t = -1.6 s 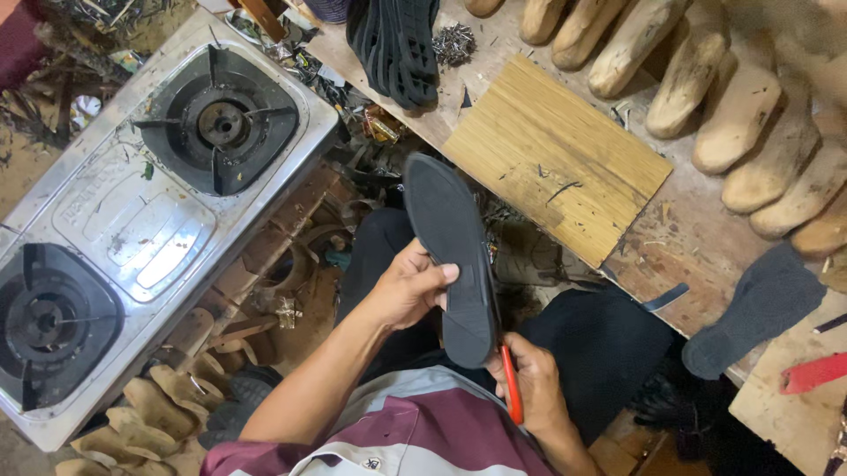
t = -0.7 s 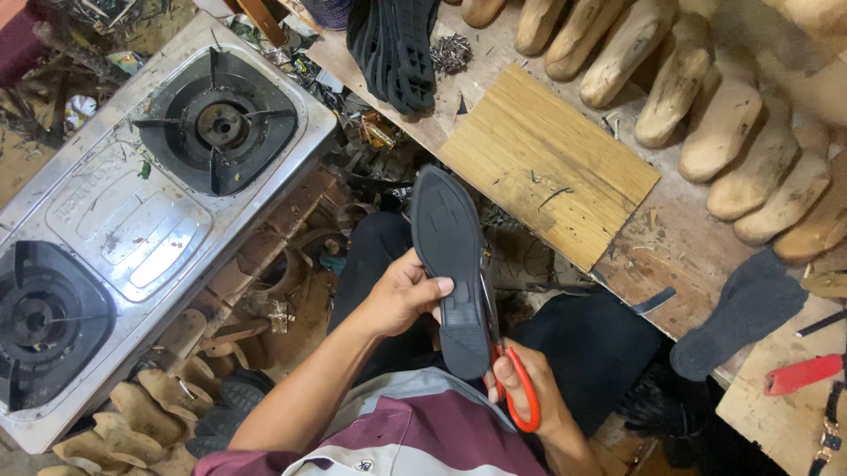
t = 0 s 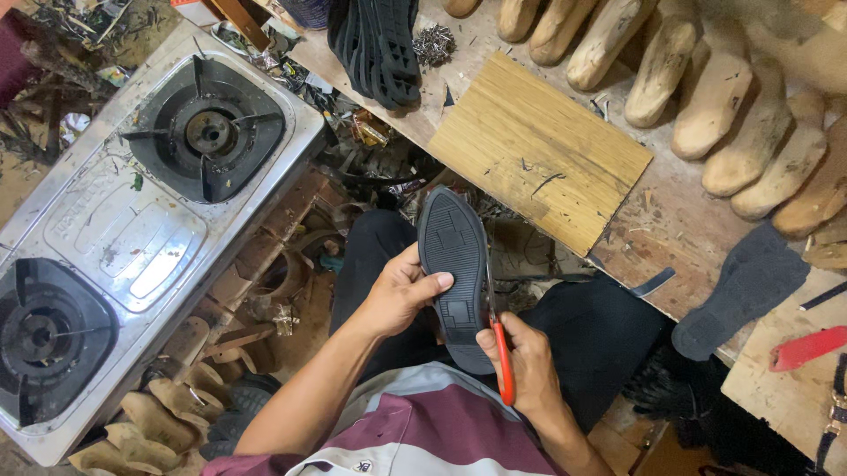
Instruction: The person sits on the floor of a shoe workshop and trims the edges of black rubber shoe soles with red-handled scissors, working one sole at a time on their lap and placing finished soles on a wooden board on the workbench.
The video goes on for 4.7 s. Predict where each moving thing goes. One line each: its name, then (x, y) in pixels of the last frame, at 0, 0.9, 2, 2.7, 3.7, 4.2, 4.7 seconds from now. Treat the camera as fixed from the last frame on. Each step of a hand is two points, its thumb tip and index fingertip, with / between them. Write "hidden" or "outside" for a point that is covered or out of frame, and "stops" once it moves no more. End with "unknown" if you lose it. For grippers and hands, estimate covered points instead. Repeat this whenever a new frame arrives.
red-handled scissors: (496, 324) (491, 321) (490, 331) (493, 326) (496, 331) (503, 328) (514, 341)
black rubber shoe sole: (457, 275) (448, 285) (429, 298) (433, 301) (436, 307) (438, 310) (427, 308)
left hand: (449, 278)/(456, 246) (439, 292)/(448, 267) (416, 288)/(429, 269) (420, 298)/(430, 290) (424, 304)/(435, 296) (430, 304)/(442, 297) (419, 306)/(433, 297)
right hand: (478, 332)/(492, 344) (470, 342)/(490, 334) (470, 359)/(498, 344) (468, 360)/(499, 325) (474, 367)/(502, 327) (478, 369)/(509, 322) (501, 386)/(526, 344)

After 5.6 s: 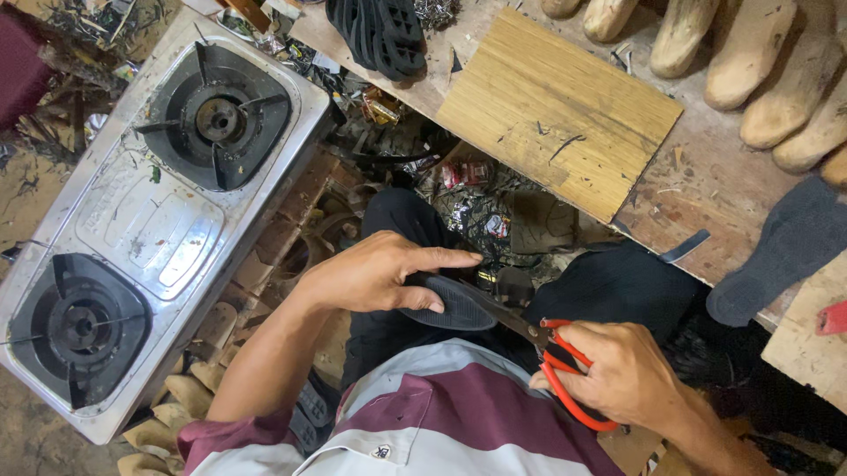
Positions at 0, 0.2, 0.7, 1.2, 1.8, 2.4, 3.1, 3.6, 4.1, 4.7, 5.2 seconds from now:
red-handled scissors: (540, 338) (545, 346) (536, 295) (515, 280) (503, 309) (506, 317) (500, 316) (493, 313) (490, 315) (492, 317) (488, 302)
black rubber shoe sole: (449, 303) (448, 310) (491, 315) (449, 240) (408, 220) (407, 236) (400, 239) (419, 258) (430, 272) (443, 270) (434, 251)
left hand: (439, 313)/(477, 257) (439, 321)/(480, 261) (488, 308)/(509, 247) (443, 246)/(444, 218) (416, 239)/(407, 203) (398, 243)/(404, 215) (407, 250)/(394, 213) (423, 272)/(422, 236) (431, 275)/(436, 249) (428, 263)/(442, 237) (419, 254)/(431, 225)
right hand: (536, 385)/(560, 349) (546, 387)/(570, 361) (515, 332)/(524, 313) (489, 310)/(499, 297) (486, 342)/(508, 320) (490, 349)/(513, 331) (485, 345)/(506, 321) (481, 344)/(501, 318) (474, 343)/(495, 325) (474, 345)/(481, 342) (472, 333)/(487, 310)

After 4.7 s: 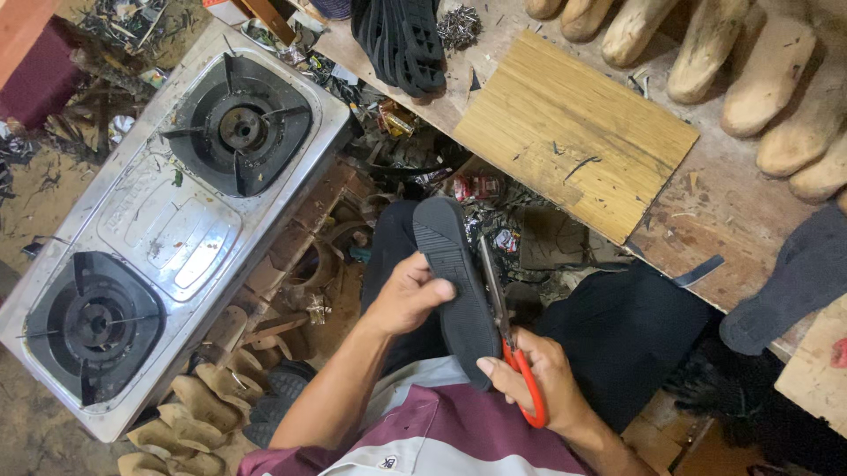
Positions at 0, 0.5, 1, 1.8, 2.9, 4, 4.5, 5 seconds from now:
red-handled scissors: (506, 337) (503, 323) (511, 321) (544, 335) (542, 310) (518, 317) (520, 318) (519, 326)
black rubber shoe sole: (458, 288) (450, 268) (454, 290) (436, 264) (470, 226) (579, 134) (579, 134) (616, 141)
left hand: (444, 280)/(459, 255) (435, 271)/(448, 242) (441, 295)/(459, 264) (428, 295)/(445, 236) (470, 264)/(449, 180) (466, 71)/(446, 39) (480, 93)/(477, 63) (591, 207)/(576, 163)
right hand: (487, 366)/(493, 362) (486, 353)/(501, 331) (490, 357)/(520, 327) (534, 361)/(553, 350) (525, 325)/(553, 324) (507, 334)/(534, 328) stops

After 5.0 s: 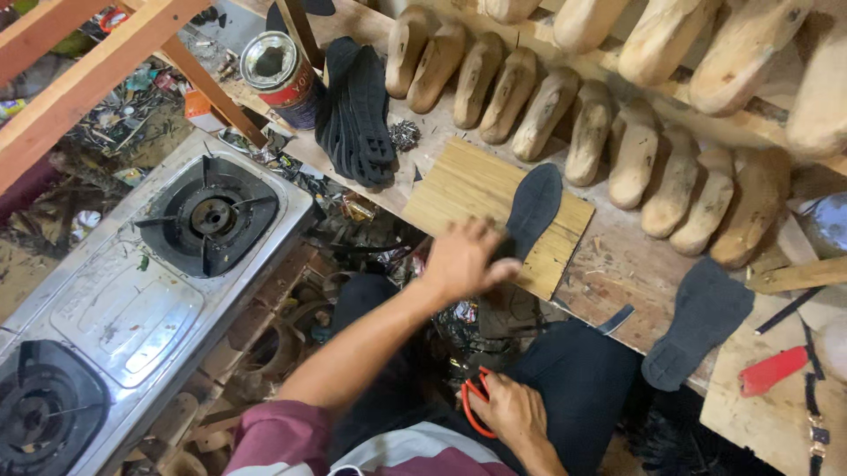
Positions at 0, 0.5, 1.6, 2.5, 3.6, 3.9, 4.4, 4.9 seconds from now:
red-handled scissors: (472, 385) (471, 373) (477, 402) (476, 377) (462, 379) (462, 370) stops
black rubber shoe sole: (367, 111) (362, 96) (458, 325) (399, 304) (399, 321) (410, 330) (417, 336) (418, 337)
left hand: (514, 267)/(498, 233) (385, 133)/(385, 128) (445, 335)/(455, 309) (411, 347)/(404, 290) (392, 332)/(393, 305) (404, 338)/(406, 310) (407, 346)/(412, 320) (408, 340)/(418, 322)
right hand: (462, 394)/(487, 388) (464, 393)/(487, 384) (469, 395)/(485, 390) (457, 408)/(471, 390) (445, 406)/(471, 387) (442, 405)/(472, 378) stops

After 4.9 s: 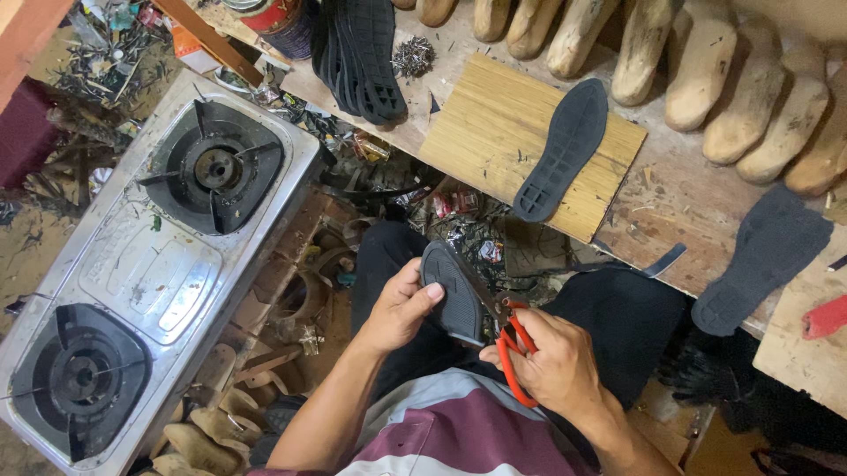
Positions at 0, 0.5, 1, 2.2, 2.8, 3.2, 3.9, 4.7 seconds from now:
red-handled scissors: (503, 321) (506, 317) (517, 315) (522, 334) (528, 335) (533, 343) (558, 272) (503, 326)
black rubber shoe sole: (451, 291) (453, 294) (447, 288) (439, 301) (431, 300) (427, 309) (506, 295) (399, 240)
left hand: (438, 288)/(447, 268) (440, 292)/(451, 272) (432, 287)/(445, 266) (429, 297)/(447, 275) (423, 298)/(441, 274) (420, 306)/(439, 287) (457, 337)/(478, 345) (401, 260)/(393, 227)
right hand: (479, 355)/(511, 327) (486, 351)/(511, 314) (498, 348)/(520, 315) (508, 377)/(530, 340) (518, 381)/(539, 338) (531, 390)/(549, 349) (515, 306)/(523, 294) (487, 360)/(508, 320)

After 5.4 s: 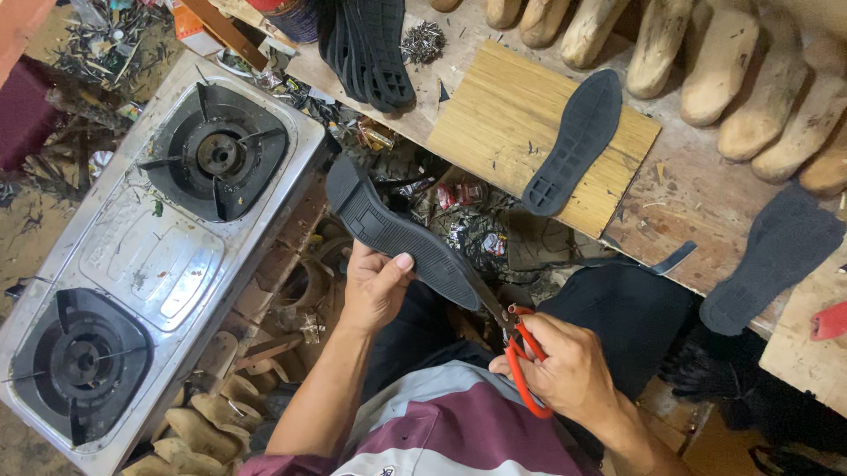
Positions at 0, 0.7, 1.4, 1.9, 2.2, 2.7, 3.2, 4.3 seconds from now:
red-handled scissors: (511, 329) (510, 325) (517, 331) (511, 328) (509, 333) (512, 331) (515, 320) (524, 310)
black rubber shoe sole: (400, 237) (404, 239) (408, 247) (419, 253) (429, 263) (454, 275) (470, 285) (483, 297)
left hand: (406, 259)/(394, 225) (410, 266)/(401, 233) (412, 277)/(407, 243) (422, 263)/(413, 224) (431, 268)/(425, 227) (455, 272)/(455, 236) (470, 278)/(480, 245) (480, 291)/(492, 264)
right hand: (489, 364)/(519, 334) (493, 357)/(515, 328) (503, 369)/(533, 344) (499, 363)/(516, 333) (498, 364)/(511, 350) (498, 352)/(499, 349) (508, 342)/(500, 335) (517, 327)/(503, 332)

